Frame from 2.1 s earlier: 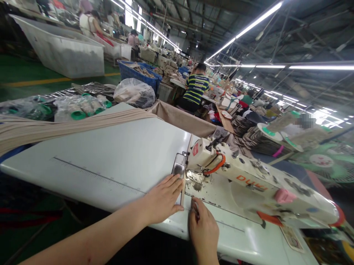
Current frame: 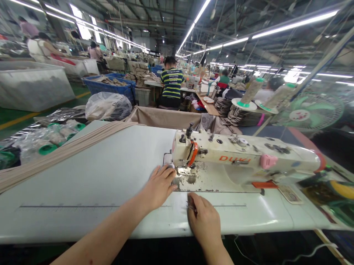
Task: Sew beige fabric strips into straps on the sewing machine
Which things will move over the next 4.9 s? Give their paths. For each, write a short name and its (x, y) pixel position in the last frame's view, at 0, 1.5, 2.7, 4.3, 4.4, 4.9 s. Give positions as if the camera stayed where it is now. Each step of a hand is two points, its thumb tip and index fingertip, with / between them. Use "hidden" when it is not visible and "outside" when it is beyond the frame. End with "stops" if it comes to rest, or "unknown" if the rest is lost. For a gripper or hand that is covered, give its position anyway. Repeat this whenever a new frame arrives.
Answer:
beige fabric strip: (173, 168) (153, 150) (144, 175) (175, 203) stops
small thread snips: (193, 206) (192, 206) (224, 229) outside outside outside
left hand: (175, 183)/(177, 173) (171, 173)/(172, 175) (175, 198)/(177, 187) (178, 204)/(178, 199) stops
right hand: (195, 205)/(189, 195) (195, 206)/(189, 195) (218, 216)/(211, 211) outside outside (262, 261)/outside

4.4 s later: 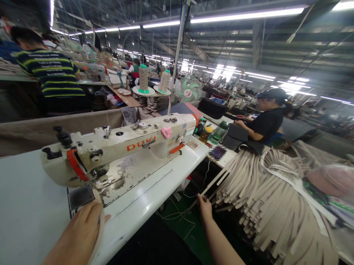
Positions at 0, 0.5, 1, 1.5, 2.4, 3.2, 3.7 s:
beige fabric strip: (102, 223) (103, 223) (103, 223) (108, 246) (112, 249) (108, 211) (89, 191)
beige fabric strip: (215, 181) (212, 182) (209, 185) (205, 189) (210, 198) (161, 193) (139, 194)
small thread snips: (204, 199) (200, 197) (198, 198) (197, 198) (203, 208) (169, 211) (154, 203)
left hand: (105, 219)/(106, 213) (105, 219)/(106, 213) (105, 218)/(106, 210) (104, 218)/(106, 214) (102, 214)/(104, 205) (98, 215)/(107, 203) (104, 210)/(106, 203)

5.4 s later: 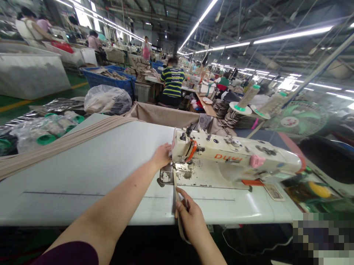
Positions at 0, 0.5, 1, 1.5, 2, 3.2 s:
beige fabric strip: (171, 151) (170, 150) (167, 145) (163, 139) (142, 146) (123, 159)
beige fabric strip: (177, 197) (176, 185) (176, 183) (178, 184) (175, 182) (175, 182)
small thread snips: (185, 203) (180, 198) (179, 195) (183, 194) (162, 187) (144, 182)
right hand: (176, 199)/(176, 188) (176, 196)/(174, 186) (175, 196)/(174, 184) (178, 193)/(177, 184) (162, 180)/(156, 186) (146, 180)/(141, 190)

